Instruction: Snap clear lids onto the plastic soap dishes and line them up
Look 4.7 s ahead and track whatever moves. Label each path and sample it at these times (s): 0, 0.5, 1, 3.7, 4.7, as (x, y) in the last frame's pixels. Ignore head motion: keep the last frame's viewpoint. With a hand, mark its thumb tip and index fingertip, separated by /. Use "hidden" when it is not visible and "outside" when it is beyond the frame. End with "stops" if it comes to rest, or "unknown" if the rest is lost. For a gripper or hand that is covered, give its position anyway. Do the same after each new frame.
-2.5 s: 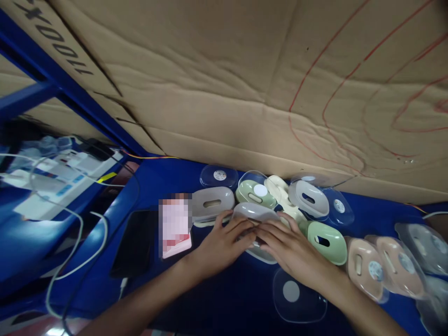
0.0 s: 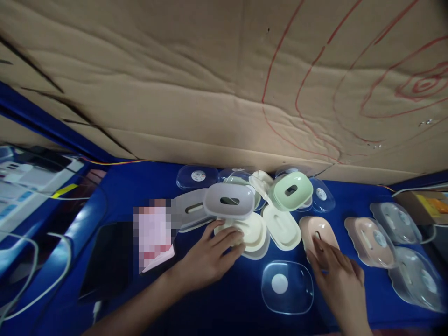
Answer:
pink soap dish: (319, 240) (291, 185) (251, 275) stops
pink soap dish: (370, 242) (370, 242) (353, 241) (278, 167) (278, 167)
grey soap dish: (417, 278) (417, 278) (417, 278) (362, 243) (260, 216)
cream drip tray: (244, 231) (243, 233) (244, 233) (243, 233) (230, 232)
left hand: (235, 250)/(244, 247) (235, 251)/(244, 248) (235, 250)/(245, 248) (236, 252)/(246, 249) (236, 249)/(248, 239)
right hand: (312, 254)/(318, 238) (301, 208)/(294, 195) (350, 247)/(361, 232) (342, 250)/(366, 231) (263, 243)/(254, 226)

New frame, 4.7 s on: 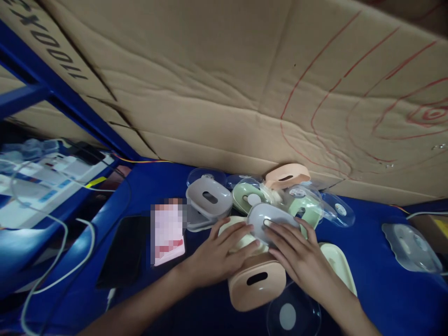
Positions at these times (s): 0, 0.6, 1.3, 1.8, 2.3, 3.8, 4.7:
green soap dish: (305, 213) (305, 213) (315, 220) (318, 226) stops
grey soap dish: (270, 223) (263, 212) (244, 188) stops
grey soap dish: (411, 247) (411, 247) (411, 247) (411, 247) (400, 239) (264, 218) (280, 234)
left hand: (244, 253)/(257, 244) (247, 260)/(259, 247) (245, 254)/(256, 243) (254, 297)/(261, 263) (251, 289)/(261, 259) (234, 248)/(247, 243) (227, 230)/(235, 208)
right hand: (272, 250)/(263, 232) (271, 235)/(264, 227) (307, 234)/(299, 223) (339, 271)/(343, 248) (391, 240)/(420, 232) (279, 243)/(266, 224) (343, 281)/(331, 252)

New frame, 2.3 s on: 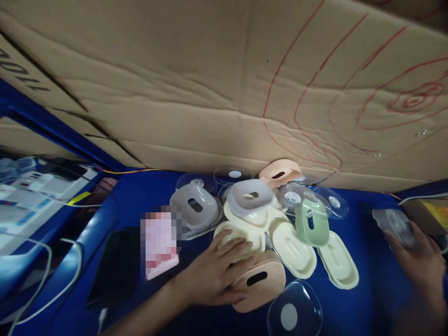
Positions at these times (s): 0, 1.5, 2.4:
grey soap dish: (395, 227) (254, 221) (275, 234)
left hand: (248, 294)/(257, 261) (228, 254)/(240, 248) (218, 237)/(225, 214)
right hand: (386, 229)/(414, 218) (271, 246)/(257, 228) (339, 277)/(325, 249)

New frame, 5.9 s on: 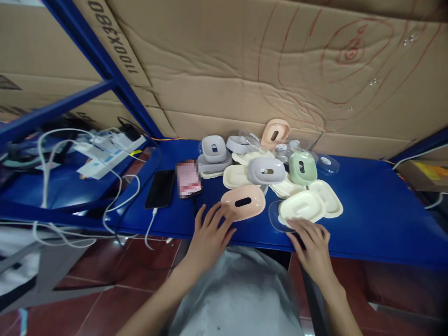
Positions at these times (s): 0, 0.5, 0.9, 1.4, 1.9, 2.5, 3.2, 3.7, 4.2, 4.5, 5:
pink soap dish: (243, 203) (238, 212) (238, 213) (231, 209) (243, 208) (241, 215) (243, 219) (244, 220) (243, 218) (244, 219) (263, 229)
clear lid with round sticker: (283, 216) (283, 216) (283, 216) (283, 216) (283, 216) (283, 216) (301, 212) (257, 213) (243, 217) (245, 218) (264, 229)
cream drip tray: (300, 208) (302, 205) (297, 201) (238, 240) (245, 240) (248, 228) (243, 221) (245, 221) hidden hidden hidden
left hand: (231, 224)/(235, 216) (227, 234)/(231, 220) (226, 235)/(229, 221) (213, 233)/(217, 217) (232, 228)/(237, 214) (237, 247)/(240, 232) (233, 234)/(236, 230) (236, 234)/(238, 217) (235, 234)/(235, 219) (236, 233)/(237, 218) (234, 234)/(238, 215)
right hand: (291, 234)/(287, 222) (287, 220)/(290, 208) (285, 216)/(288, 215) (265, 251)/(253, 248) (272, 234)/(269, 217) (256, 236)/(262, 217) (286, 225)/(284, 213) (276, 228)/(288, 210) (258, 234)/(251, 217) (260, 234)/(255, 219) (282, 248)/(277, 232)

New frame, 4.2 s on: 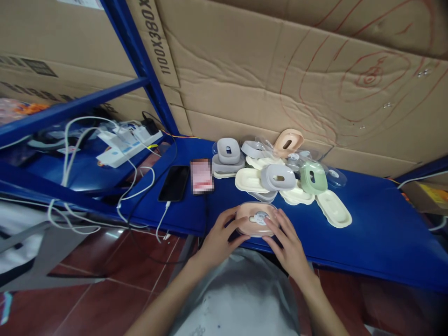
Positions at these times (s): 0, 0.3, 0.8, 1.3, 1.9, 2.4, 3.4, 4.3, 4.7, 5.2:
pink soap dish: (257, 219) (258, 221) (275, 233) (381, 250) (372, 223) stops
grey soap dish: (278, 177) (278, 177) (278, 177) (278, 177) (278, 180) (258, 220) (256, 219) (256, 222) stops
clear lid with round sticker: (258, 218) (260, 220) (277, 233) (384, 249) (374, 222) stops
clear lid with round sticker: hidden hidden hidden (303, 158) (303, 158) (303, 158) (301, 162) (257, 220) (258, 221) (260, 223)
cream drip tray: (251, 180) (251, 180) (251, 180) (252, 182) (259, 227) (257, 231) hidden hidden hidden hidden
left hand: (246, 235)/(247, 220) (246, 234)/(249, 220) (245, 235)/(252, 216) (244, 195)/(249, 188) (246, 242)/(253, 234) (248, 238)/(257, 226) (245, 235)/(253, 228) (246, 237)/(247, 210) (245, 239)/(248, 214) (245, 239)/(251, 216)
right hand: (268, 238)/(265, 220) (270, 238)/(269, 222) (291, 254)/(288, 237) (372, 263)/(401, 254) (285, 198)/(280, 187) (264, 241)/(255, 229) (293, 169)/(297, 156) (268, 239)/(263, 218) (268, 243)/(262, 222) (268, 244)/(265, 223)

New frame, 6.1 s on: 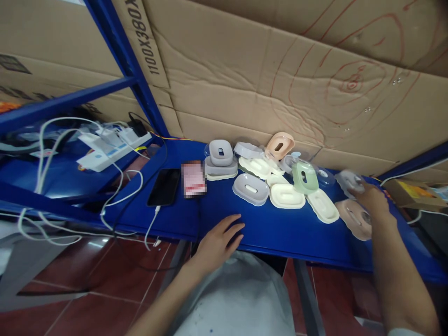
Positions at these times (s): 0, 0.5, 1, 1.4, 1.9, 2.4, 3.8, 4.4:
green soap dish: (305, 177) (301, 180) (278, 211) (260, 224) (253, 225) (250, 222) (409, 235) (379, 216)
clear lid with round sticker: hidden hidden (298, 177) (298, 177) (298, 177) (290, 196) (410, 233) (381, 215)
cream drip tray: (287, 196) (287, 196) (264, 232) (257, 237) hidden hidden hidden hidden
left hand: (240, 236)/(245, 227) (240, 235)/(245, 228) (257, 253)/(259, 242) (246, 244)/(253, 230) (246, 243)/(250, 238) (240, 239)/(246, 229) (239, 234)/(245, 223) (240, 233)/(245, 225)
right hand: (348, 183)/(358, 181) (288, 195)/(292, 180) (277, 236)/(270, 224) (271, 251)/(263, 239) (287, 219)/(280, 209) (291, 210)/(292, 188) (399, 239)/(428, 230) (312, 212)/(315, 201)

